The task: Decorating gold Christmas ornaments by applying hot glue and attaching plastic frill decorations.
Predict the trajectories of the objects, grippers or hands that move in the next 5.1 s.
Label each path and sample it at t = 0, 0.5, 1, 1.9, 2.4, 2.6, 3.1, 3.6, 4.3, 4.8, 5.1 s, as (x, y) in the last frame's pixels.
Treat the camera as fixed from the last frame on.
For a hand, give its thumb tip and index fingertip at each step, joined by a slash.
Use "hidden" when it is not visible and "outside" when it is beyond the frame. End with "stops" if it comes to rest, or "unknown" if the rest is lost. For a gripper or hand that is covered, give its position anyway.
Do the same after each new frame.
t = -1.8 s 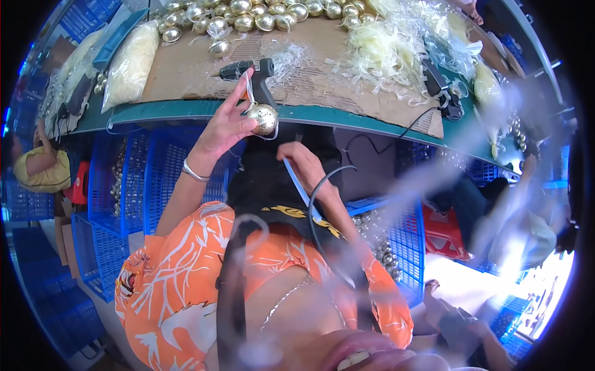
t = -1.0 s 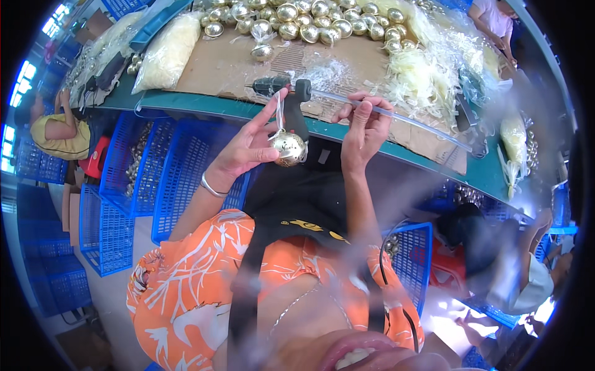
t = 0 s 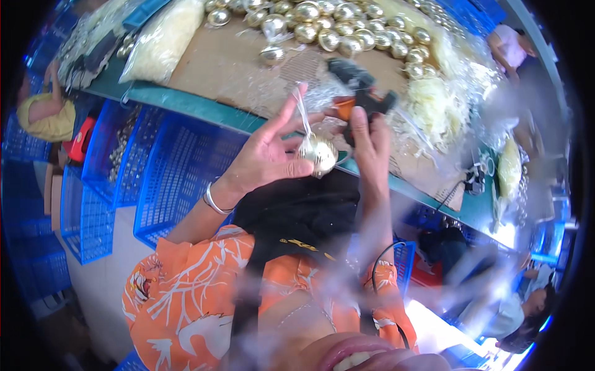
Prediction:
dark hot glue gun: (361, 93) (313, 105) (314, 105) (354, 102) (357, 108) stops
long translucent glue stick: (416, 132) (388, 127) (384, 122) (422, 142) (401, 155) stops
gold ball ornament: (317, 156) (267, 107) (269, 109) (258, 107) (273, 117) (286, 116) (291, 118) (293, 117) (297, 117) (299, 117) (304, 117)
sheer cream ribbon bow: hidden hidden hidden hidden hidden hidden hidden hidden hidden (400, 112) (316, 121)
left hand: (311, 168)/(301, 88) (281, 117)/(244, 63) (282, 118)/(246, 64) (273, 121)/(231, 63) (286, 132)/(250, 72) (296, 132)/(265, 72) (307, 132)/(276, 72) (309, 132)/(282, 74) (311, 133)/(290, 77) (313, 132)/(287, 74) (317, 134)/(297, 80)
right hand: (359, 105)/(343, 103) (319, 129)/(319, 123) (319, 128)/(321, 133) (350, 109)/(355, 131) (393, 116)/(395, 116) (394, 111)/(397, 109) (398, 108)/(400, 106) (388, 110)/(390, 109) (394, 113)/(394, 112) (391, 109)/(393, 107) (325, 124)/(331, 119)

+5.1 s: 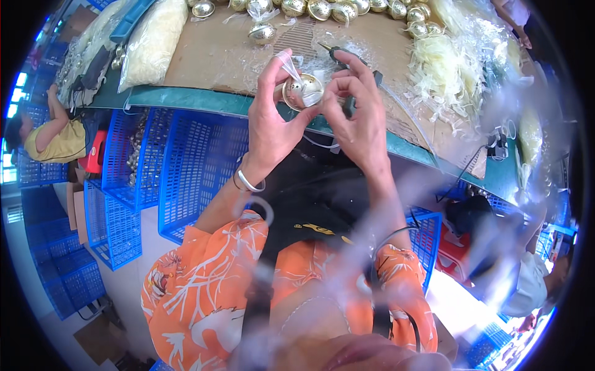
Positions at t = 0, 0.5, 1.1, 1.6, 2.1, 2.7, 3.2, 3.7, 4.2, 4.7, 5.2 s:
gold ball ornament: (303, 92) (298, 99) (197, 175) hidden hidden hidden hidden hidden hidden hidden hidden
gold ball ornament: (262, 34) (262, 34) (262, 34) (227, 48) (249, 57) (284, 72) (330, 103) (333, 117) (326, 118) (323, 118) (306, 99)
sheer cream ribbon bow: (314, 95) (299, 100) hidden hidden hidden hidden hidden hidden hidden hidden hidden
left hand: (319, 108)/(286, 55) (307, 110)/(297, 74) (189, 124)/(172, 115) (246, 56)/(232, 33) (218, 16)/(219, 13) (281, 95)/(288, 54) (305, 114)/(309, 97) (282, 101)/(297, 106) (287, 102)/(305, 102) (288, 100)/(304, 82) (295, 96)/(264, 51)
right hand: (324, 96)/(331, 90) (307, 107)/(316, 102) (346, 98)/(345, 103) (393, 91)/(392, 91) (392, 85)/(393, 81) (360, 76)/(358, 59) (325, 115)/(328, 82) (322, 125)/(329, 98) (320, 120)/(325, 100) (310, 126)/(320, 101) (357, 110)/(372, 97)

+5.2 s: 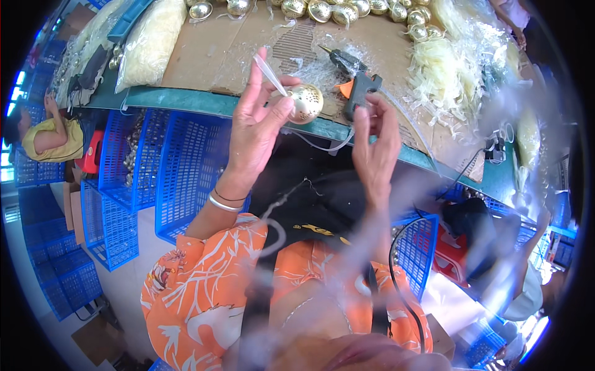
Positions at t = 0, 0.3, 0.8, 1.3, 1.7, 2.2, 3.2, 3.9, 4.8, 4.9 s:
dark hot glue gun: (358, 80) (350, 75) (321, 80) (309, 91) (316, 92) (342, 86) stops
long translucent glue stick: (414, 128) (408, 119) (421, 109) (408, 116) (410, 118) (407, 123) (397, 148) stops
gold ball ornament: (303, 103) (278, 93) (252, 87) (246, 90) (251, 95) (253, 75) (305, 91) (305, 115) (202, 190) (202, 190)
sheer cream ribbon bow: hidden hidden hidden hidden hidden hidden (418, 74) (317, 110) hidden hidden
left hand: (293, 100)/(261, 54) (281, 95)/(240, 51) (276, 97)/(226, 47) (284, 99)/(231, 45) (283, 102)/(232, 46) (260, 92)/(203, 46) (301, 103)/(252, 43) (318, 119)/(300, 48) (206, 89)/(202, 82) (252, 45)/(251, 26)
right hand: (354, 113)/(369, 99) (338, 94)/(361, 96) (338, 106)/(345, 78) (327, 119)/(337, 94) (339, 116)/(344, 95) (354, 103)/(352, 100) (418, 75)/(417, 72) (329, 106)/(331, 93) (373, 71)/(366, 71) (374, 77)/(368, 76)

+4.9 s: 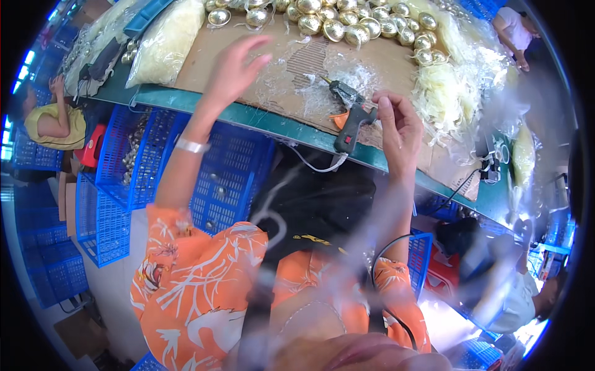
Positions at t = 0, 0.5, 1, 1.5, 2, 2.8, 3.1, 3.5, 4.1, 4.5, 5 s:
dark hot glue gun: (354, 110) (354, 110) (354, 110) (354, 110) (354, 110) (354, 110) (354, 110) (343, 103) (338, 102) (335, 107) (345, 108)
long translucent glue stick: (401, 166) (401, 166) (401, 166) (401, 166) (401, 166) (401, 166) (401, 166) (396, 141) (426, 133) (423, 132) (427, 139)
gold ball ornament: (310, 25) (293, 25) (337, 116) (341, 130) (331, 146) (329, 150) (319, 143) (295, 110) (278, 98) (278, 101) (279, 103)
left hand: (270, 57)/(270, 38) (296, 36)/(292, 18) (319, 115)/(322, 99) (314, 130)/(318, 142) (288, 126)/(294, 137) (295, 148)/(302, 107) (303, 141)/(287, 92) (294, 119)/(256, 67) (286, 110)/(244, 55) (292, 114)/(257, 54) (290, 117)/(258, 56)
right hand: (383, 99)/(377, 97) (391, 120)/(386, 119) (321, 136)/(336, 95) (334, 139)/(343, 112) (322, 148)/(332, 129) (313, 153)/(333, 124) (322, 155)/(339, 126) (334, 120)/(355, 122) (339, 121)/(351, 100) (333, 127)/(349, 110) (336, 128)/(355, 111)

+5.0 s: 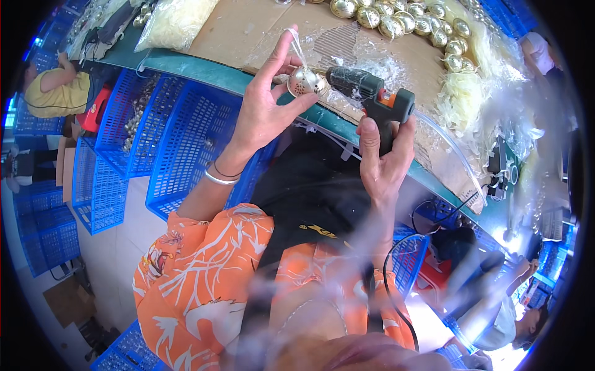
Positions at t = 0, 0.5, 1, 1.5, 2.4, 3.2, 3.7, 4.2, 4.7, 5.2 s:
dark hot glue gun: (377, 100) (388, 98) stops
long translucent glue stick: (457, 151) (433, 125) stops
gold ball ornament: (306, 83) (306, 81) (311, 87) (328, 96) (345, 109) (208, 146) hidden hidden hidden hidden
gold ball ornament: (391, 26) (391, 26) (391, 26) (391, 26) (391, 26) (388, 27) (385, 57) (382, 102) (369, 116) (362, 120)
sheer cream ribbon bow: hidden hidden hidden (452, 113) (346, 103) hidden hidden hidden hidden hidden
left hand: (316, 99)/(290, 30) (307, 98)/(276, 32) (315, 103)/(284, 37) (328, 112)/(303, 40) (347, 131)/(342, 53) (195, 118)/(187, 115) (335, 68)/(337, 52) (360, 97)/(359, 76) (334, 96)/(341, 113) (326, 96)/(339, 106)
right hand: (364, 120)/(384, 105) (406, 124)/(408, 129) (444, 115)/(449, 111) (444, 107)/(447, 105) (374, 100)/(388, 82) (387, 21)/(396, 15) (384, 64)/(397, 36) (421, 95)/(375, 70) (392, 101)/(358, 98) (339, 125)/(360, 96)

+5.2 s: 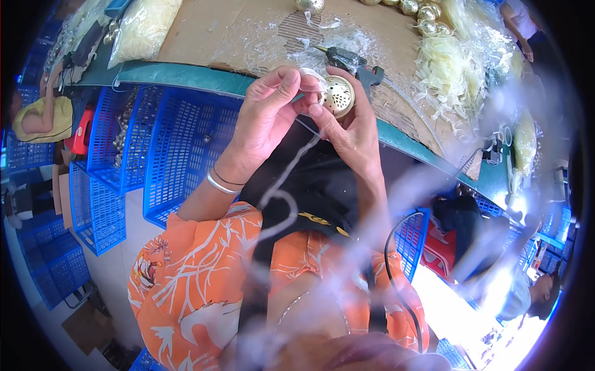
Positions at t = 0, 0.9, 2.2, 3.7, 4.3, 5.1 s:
long translucent glue stick: (420, 116) (420, 116) (446, 105) (417, 117) stops
gold ball ornament: (335, 96) (295, 73) (283, 65) (288, 68) (303, 80) (296, 80)
sheer cream ribbon bow: hidden hidden hidden (423, 76) (306, 89) (298, 79)
left hand: (291, 76)/(306, 85) (292, 75)/(260, 26) (288, 79)/(250, 17) (288, 82)/(256, 23) (307, 96)/(288, 32) (303, 100)/(285, 35)
right hand: (311, 103)/(331, 72) (354, 83)/(372, 91) (351, 94)/(366, 77) (419, 81)/(426, 75) (313, 89)/(320, 78) (304, 103)/(310, 77)

